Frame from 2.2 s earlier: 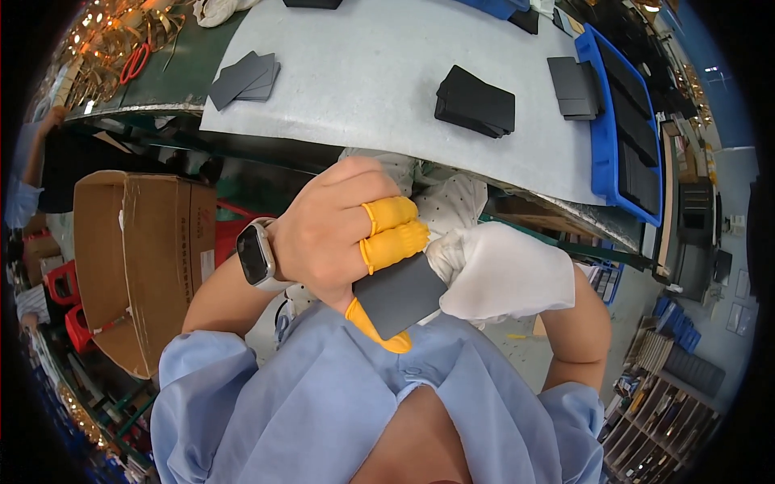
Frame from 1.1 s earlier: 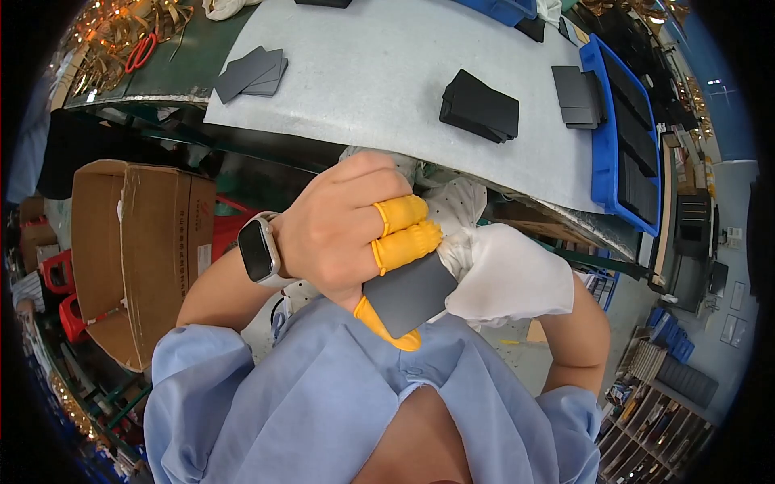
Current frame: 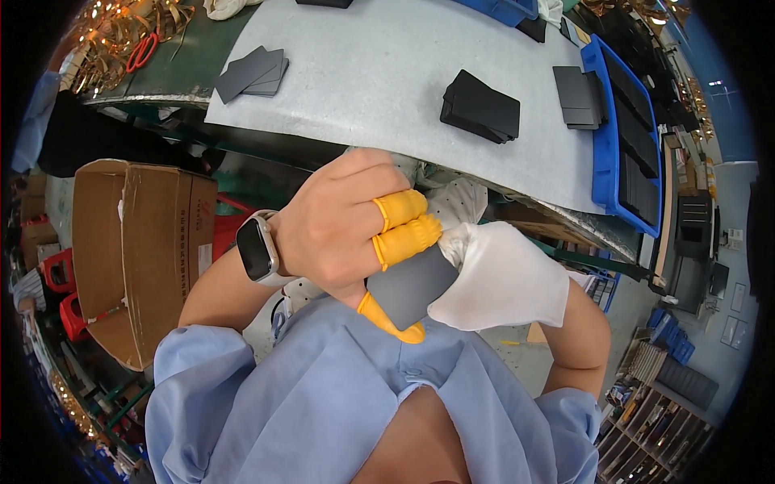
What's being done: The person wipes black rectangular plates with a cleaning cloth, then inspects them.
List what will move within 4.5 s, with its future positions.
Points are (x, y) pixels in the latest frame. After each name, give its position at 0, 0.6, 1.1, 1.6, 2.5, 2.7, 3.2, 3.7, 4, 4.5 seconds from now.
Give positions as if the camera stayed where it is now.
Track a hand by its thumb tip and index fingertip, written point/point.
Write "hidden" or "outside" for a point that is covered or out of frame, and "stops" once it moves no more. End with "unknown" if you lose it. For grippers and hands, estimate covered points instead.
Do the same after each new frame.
left hand: (387, 277)/(421, 219) (396, 302)/(418, 227) (399, 292)/(418, 228) (383, 287)/(415, 229) (377, 281)/(419, 229) (393, 295)/(417, 227) (372, 282)/(420, 227) (381, 276)/(421, 224) (377, 284)/(421, 230) (372, 288)/(420, 237)
right hand: (427, 288)/(435, 280) (433, 297)/(449, 292) (416, 299)/(437, 288) (442, 292)/(444, 290) (427, 297)/(438, 291) (424, 296)/(436, 291) (403, 286)/(383, 253) (417, 292)/(409, 279) (428, 295)/(426, 293) (437, 299)/(440, 292)

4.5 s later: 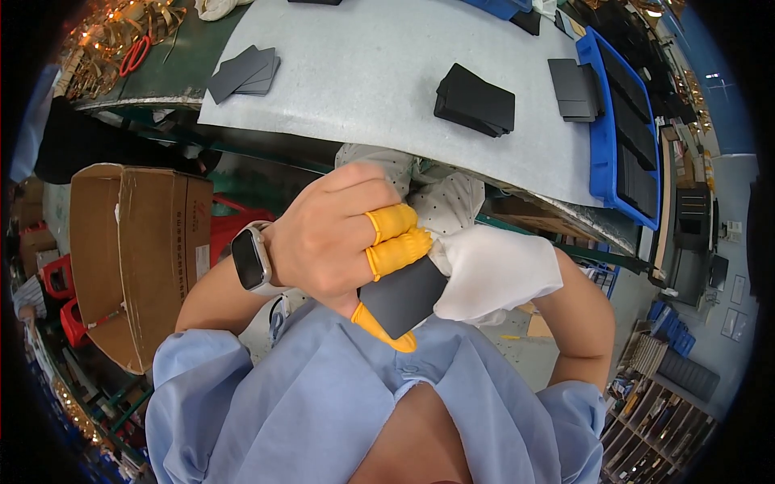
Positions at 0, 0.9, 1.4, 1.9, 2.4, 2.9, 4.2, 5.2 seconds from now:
left hand: (367, 286)/(414, 233) (366, 273)/(409, 225) (369, 283)/(414, 233) (369, 276)/(409, 233) (363, 277)/(410, 228) (366, 270)/(409, 222) (363, 277)/(410, 229) (357, 283)/(405, 235)
right hand: (434, 295)/(436, 288) (411, 289)/(405, 277) (437, 292)/(446, 292) (405, 292)/(415, 292) (382, 276)/(349, 276) (390, 300)/(359, 278) (382, 267)/(357, 272) (412, 294)/(418, 290)

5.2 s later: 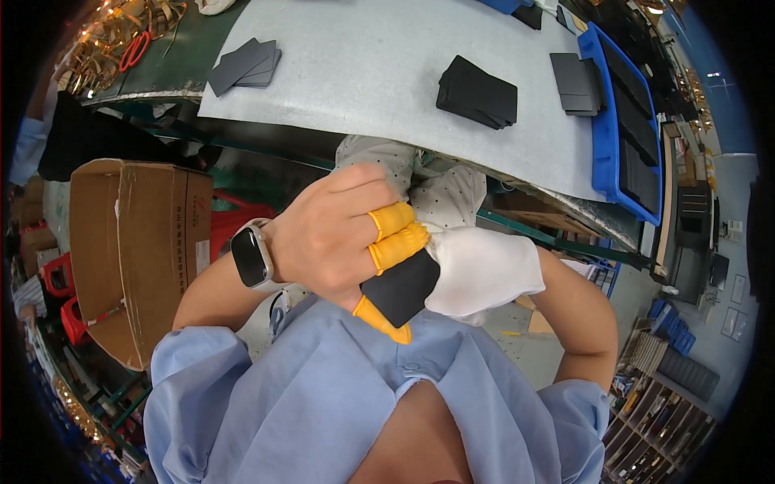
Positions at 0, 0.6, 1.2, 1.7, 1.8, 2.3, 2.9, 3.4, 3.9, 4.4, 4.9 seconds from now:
black rectangular plate: (403, 286) (398, 286) (394, 202) (409, 219) (408, 218) (409, 224) (407, 227) (396, 207) (412, 214) (422, 200) (431, 198)
left hand: (360, 274)/(408, 225) (362, 270)/(405, 225) (407, 224)/(379, 152) (401, 222)/(385, 168) (400, 223)/(384, 168) (395, 227)/(386, 172) (397, 228)/(384, 176) (382, 212)/(369, 157) (399, 216)/(393, 163) (387, 235)/(372, 146) (409, 236)/(389, 151)
right hand: (415, 286)/(420, 282) (390, 292)/(365, 279) (441, 208)/(437, 179) (477, 179)/(467, 169) (445, 200)/(437, 190) (469, 179)/(460, 169) (467, 175)/(461, 179) (438, 243)/(427, 236) (475, 135)/(462, 112) (454, 155)/(434, 141) (469, 197)/(453, 144)

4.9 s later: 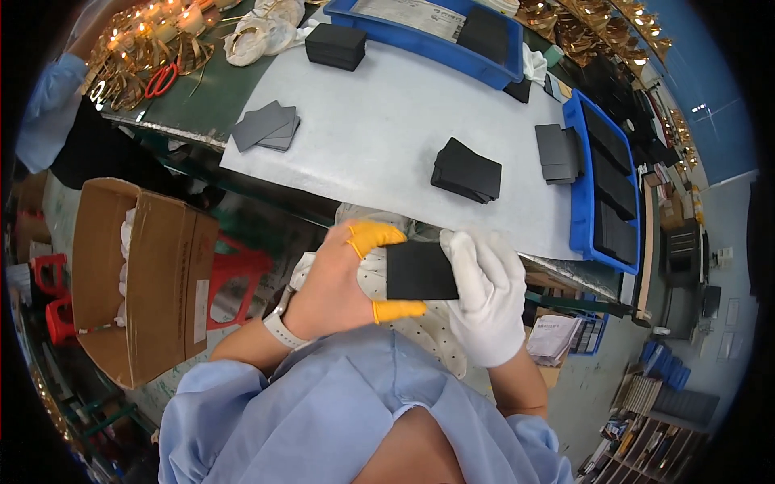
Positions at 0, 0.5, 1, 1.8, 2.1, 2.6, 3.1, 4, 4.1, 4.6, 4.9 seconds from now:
black rectangular plate: (425, 271) (448, 243) (450, 249) (445, 287) (426, 256) (492, 154) (491, 79) stops
left hand: (405, 299)/(393, 230) (423, 292)/(423, 218) (420, 297)/(430, 223) (415, 309)/(441, 243) (404, 298)/(381, 188) (341, 194)/(329, 152) (369, 169)/(367, 143) (468, 294)/(458, 277) (456, 245)/(456, 222) (442, 180)/(459, 136) (440, 175)/(453, 136)
right hand: (456, 269)/(444, 229) (406, 274)/(408, 263) (418, 268)/(426, 243) (428, 248)/(414, 232) (439, 255)/(449, 256) (505, 163)/(501, 161) (514, 67)/(522, 88) (555, 125)/(538, 92) (554, 119)/(547, 105) (517, 118)/(505, 112) (518, 114)/(505, 111)

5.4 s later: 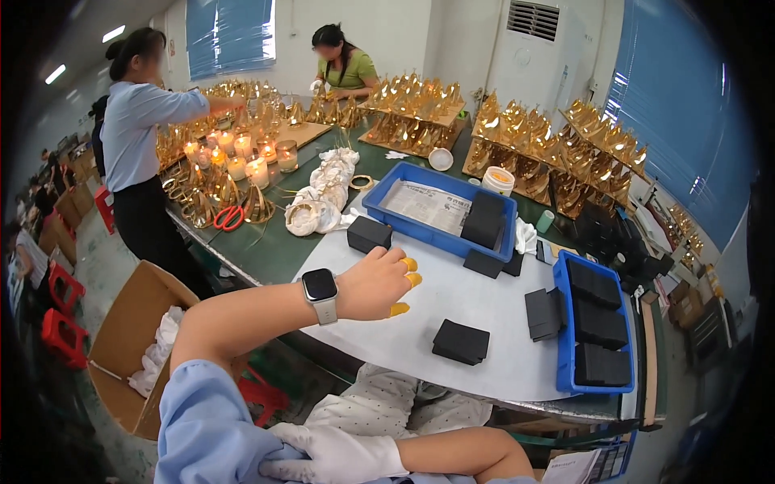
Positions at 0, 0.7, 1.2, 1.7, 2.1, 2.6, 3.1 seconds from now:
left hand: (397, 301)/(407, 275) (351, 368)/(358, 355) (471, 355)/(488, 315) (458, 349)/(473, 311) (455, 353)/(469, 320) stops
right hand: (266, 453)/(253, 428) (460, 422)/(456, 427) (522, 269)/(513, 276) (499, 278)/(495, 283) (498, 281)/(495, 284) (493, 281)/(492, 287) (491, 282)/(488, 285)

